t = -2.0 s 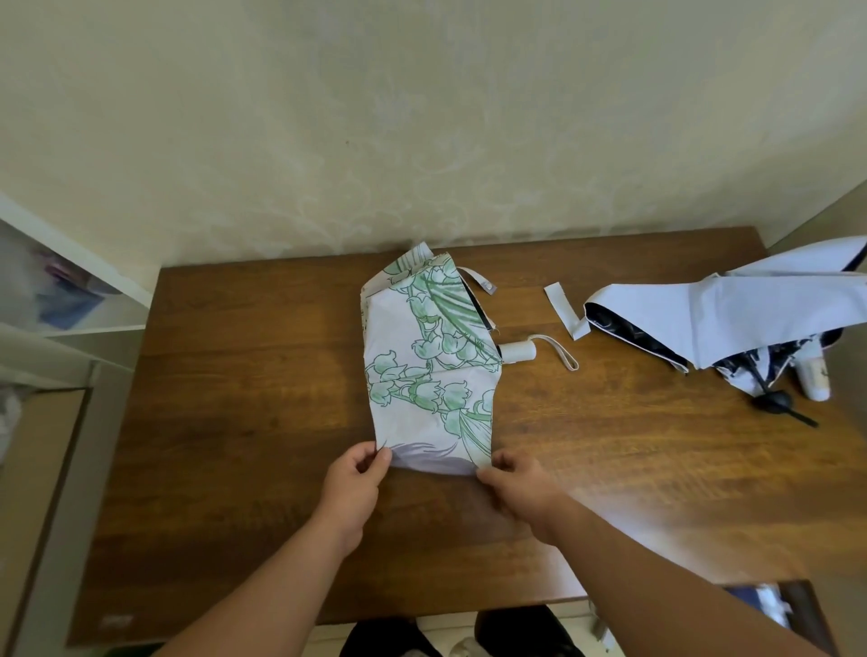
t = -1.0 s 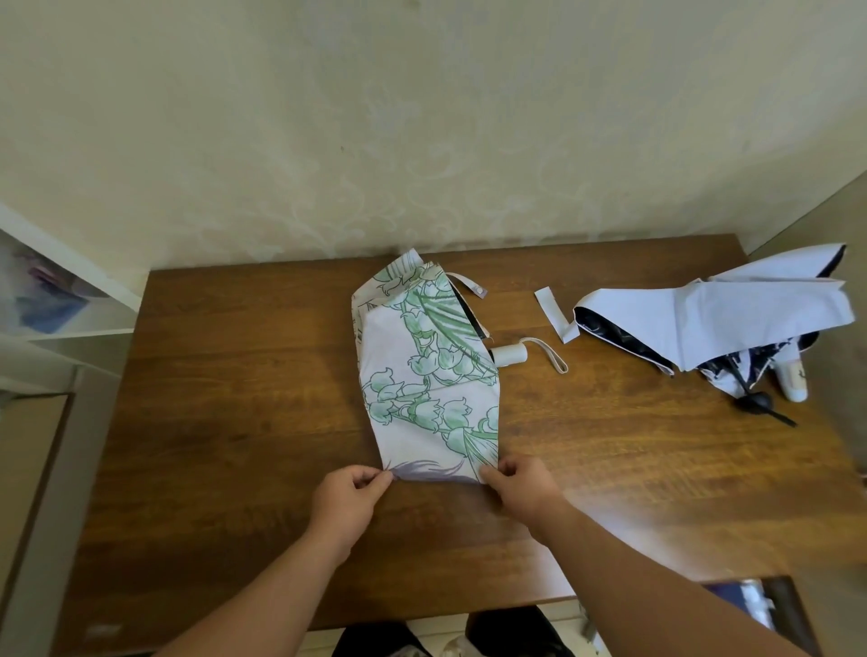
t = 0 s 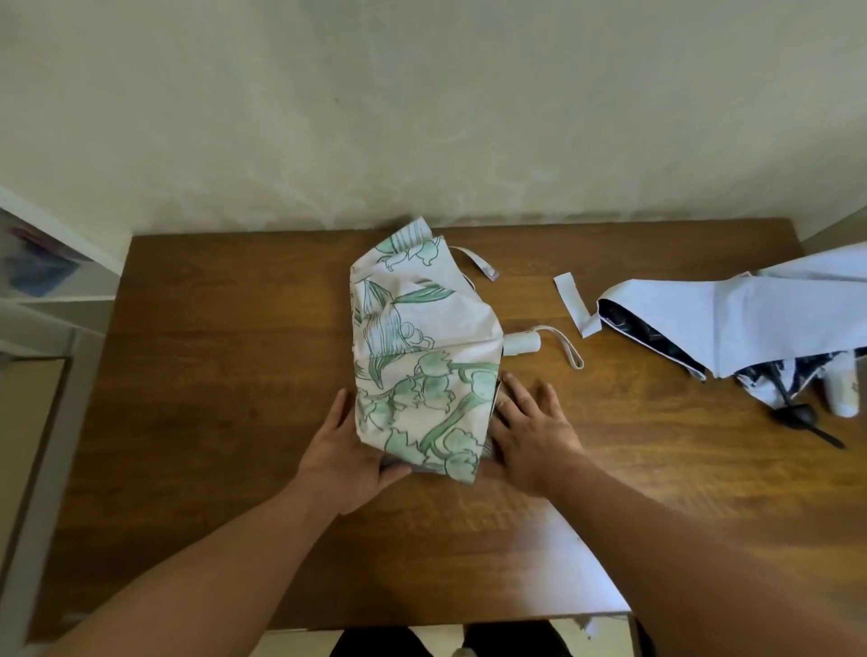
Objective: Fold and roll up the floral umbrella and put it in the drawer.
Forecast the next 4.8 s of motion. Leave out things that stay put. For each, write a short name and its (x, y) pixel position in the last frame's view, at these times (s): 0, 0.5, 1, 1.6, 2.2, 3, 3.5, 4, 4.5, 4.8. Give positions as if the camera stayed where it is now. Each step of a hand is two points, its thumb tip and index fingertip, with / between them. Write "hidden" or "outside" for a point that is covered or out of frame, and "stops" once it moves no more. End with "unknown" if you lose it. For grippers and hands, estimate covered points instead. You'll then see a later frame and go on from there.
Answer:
white umbrella with green floral print: (425, 355) (425, 357) (420, 360) (412, 370) (415, 368) (420, 367) (416, 367) (420, 367) (425, 360) (426, 358)
left hand: (413, 460)/(410, 402) (361, 446)/(367, 429) (374, 431)/(378, 435) (362, 403)/(368, 432) (371, 400)/(376, 441) (367, 409)/(370, 410) (372, 432)/(375, 438) (367, 460)/(365, 458) (364, 468)/(370, 457) (370, 468)/(377, 460)
right hand: (470, 456)/(478, 402) (508, 428)/(498, 421) (463, 474)/(461, 465) (477, 428)/(485, 436) (481, 415)/(489, 436) (488, 439)/(484, 439) (474, 440)/(472, 440) (462, 490)/(484, 507) (467, 449)/(488, 435) (487, 396)/(490, 389)

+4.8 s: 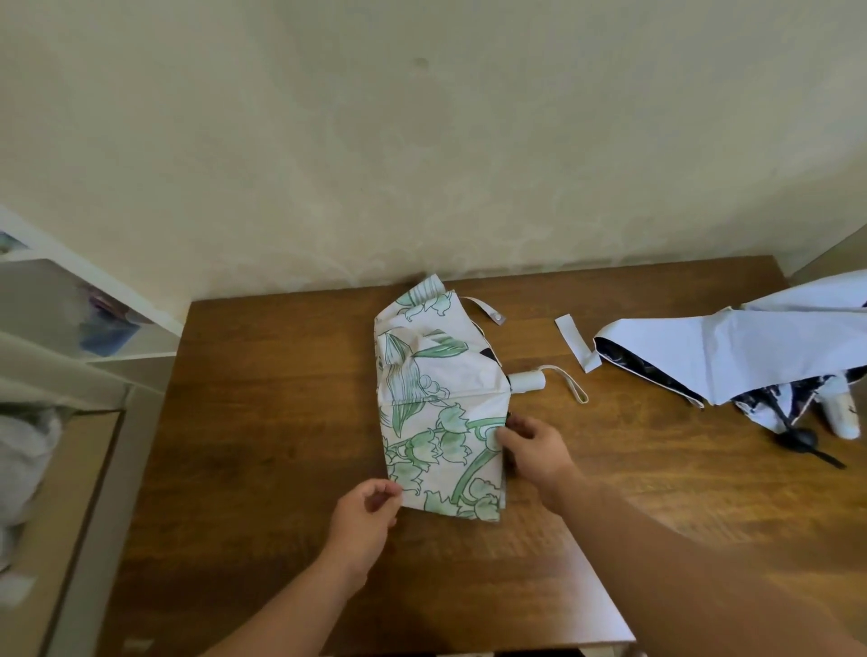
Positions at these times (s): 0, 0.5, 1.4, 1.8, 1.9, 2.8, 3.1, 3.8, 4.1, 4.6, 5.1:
white umbrella with green floral print: (442, 397) (442, 393) (440, 389) (439, 392) (439, 391) (439, 388) (438, 389) (438, 383) (441, 399) (429, 439) (429, 440)
left hand: (395, 498)/(401, 491) (408, 494)/(416, 478) (444, 485)/(450, 429) (420, 509)/(430, 455) (421, 509)/(434, 458) (408, 512)/(417, 489) (395, 492)/(406, 489) (423, 498)/(432, 455) (416, 491)/(430, 475) (385, 587)/(399, 551) (385, 553)/(384, 554)
right hand: (497, 429)/(501, 423) (490, 420)/(502, 399) (456, 479)/(454, 406) (478, 504)/(486, 410) (477, 493)/(482, 412) (463, 498)/(479, 412) (465, 498)/(473, 414) (472, 474)/(458, 459) (457, 497)/(457, 489) (433, 533)/(440, 531) (453, 549)/(453, 547)

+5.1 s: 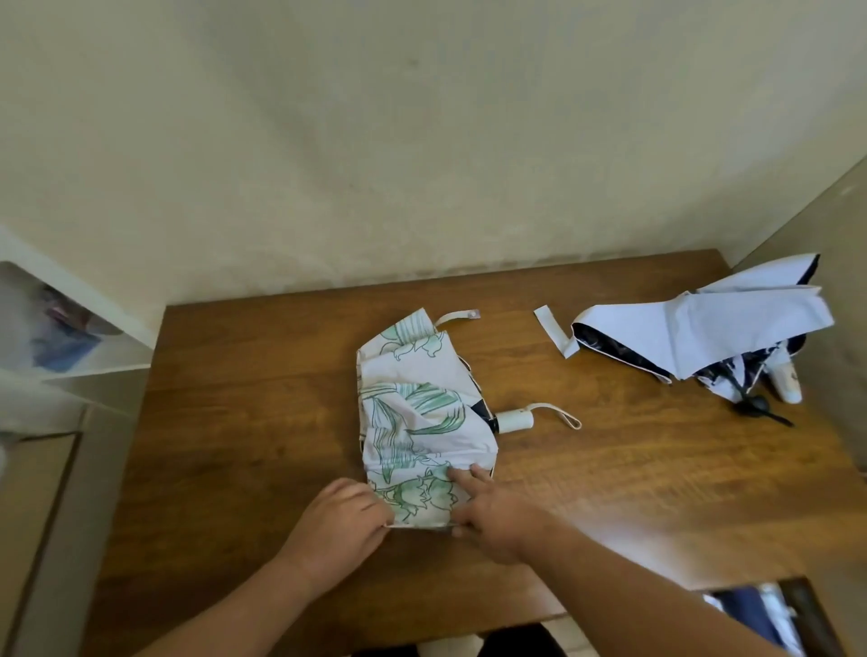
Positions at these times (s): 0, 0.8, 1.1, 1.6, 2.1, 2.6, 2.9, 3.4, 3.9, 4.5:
white umbrella with green floral print: (425, 427) (422, 437) (423, 439) (422, 441) (422, 447) stops
left hand: (390, 539)/(388, 541) (383, 558)/(381, 551) (353, 405)/(354, 409) (367, 427)/(371, 420) (367, 414)/(360, 399) (363, 428)/(349, 396) (375, 454)/(346, 377) (383, 458)/(357, 373) (373, 444)/(360, 383) (365, 424)/(369, 416)
right hand: (455, 530)/(454, 529) (472, 561)/(451, 466) (486, 446)/(477, 440) (430, 415)/(427, 401) (467, 413)/(482, 366) (480, 414)/(463, 387) (461, 427)/(456, 368) (462, 416)/(460, 380) (463, 414)/(462, 376) (463, 426)/(459, 388)

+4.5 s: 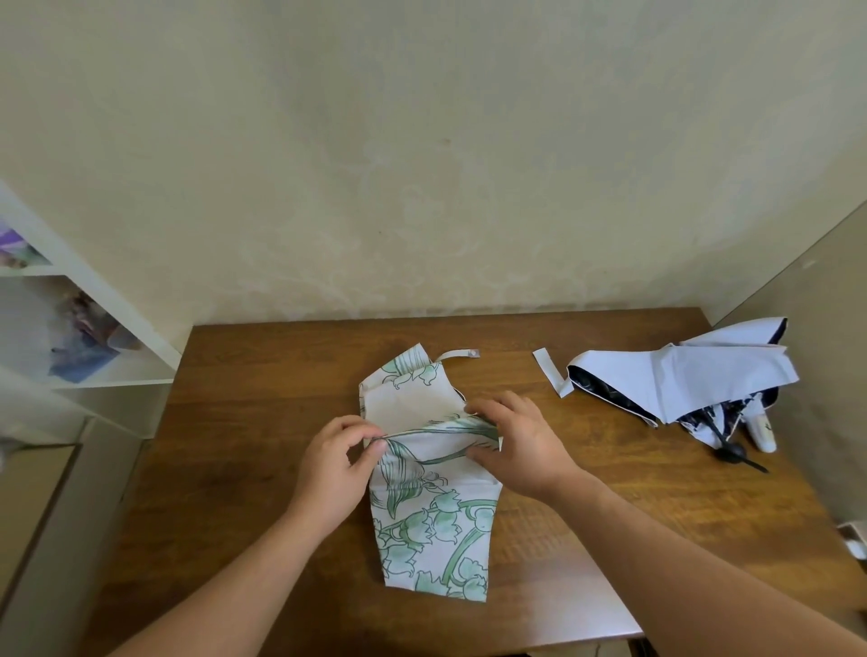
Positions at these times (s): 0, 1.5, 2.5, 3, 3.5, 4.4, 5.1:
left hand: (380, 443)/(384, 435) (381, 462)/(385, 450) (389, 467)/(382, 465) (382, 450)/(379, 445) (386, 460)/(385, 444) (383, 560)/(395, 548) (427, 521)/(441, 489)
right hand: (469, 450)/(467, 415) (407, 433)/(404, 428) (397, 432)/(392, 426) (449, 435)/(451, 429) (490, 456)/(480, 449) (494, 554)/(495, 547) (489, 588)/(486, 577)

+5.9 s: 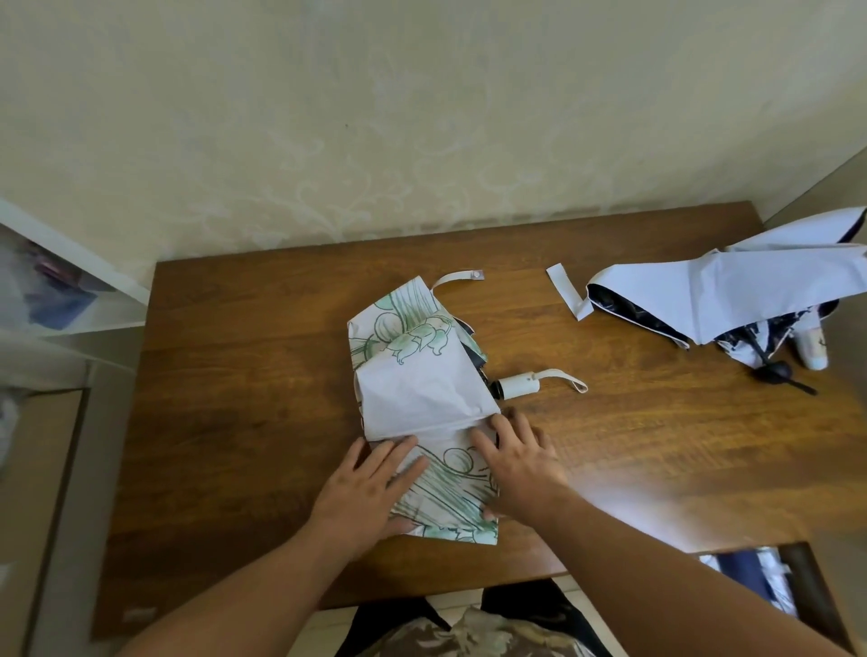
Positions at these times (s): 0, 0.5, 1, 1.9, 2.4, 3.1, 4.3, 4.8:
white umbrella with green floral print: (428, 409) (426, 410) (425, 410) (428, 411) (427, 419) (424, 441) stops
left hand: (415, 516)/(424, 450) (385, 550)/(413, 495) (382, 554)/(413, 496) (371, 367)/(359, 339) (371, 416)/(365, 396) (368, 412)/(367, 388) (379, 425)/(379, 417) (378, 432)/(374, 439)
right hand: (485, 521)/(474, 431) (483, 524)/(475, 422) (458, 518)/(446, 432) (479, 517)/(484, 428) (500, 434)/(497, 427) (487, 393)/(465, 355) (483, 419)/(486, 395) (495, 420)/(478, 430)

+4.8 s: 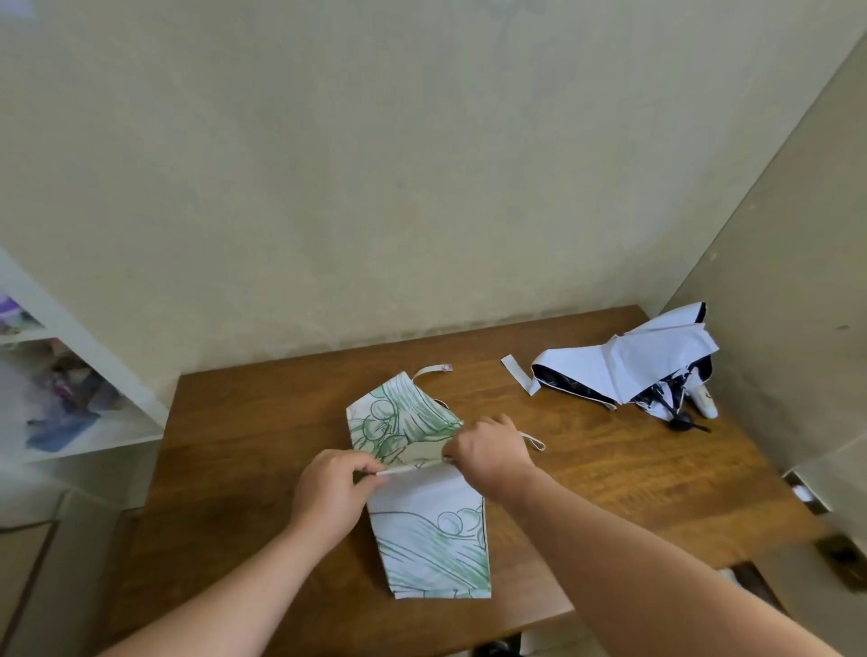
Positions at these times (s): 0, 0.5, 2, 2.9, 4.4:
left hand: (385, 473)/(383, 477) (411, 489)/(410, 456) (382, 593)/(387, 583) (405, 540)/(423, 519) (420, 568)/(428, 527)
right hand: (474, 456)/(462, 465) (487, 456)/(483, 462) (490, 556)/(476, 551) (471, 566)/(463, 494) (474, 577)/(468, 486)

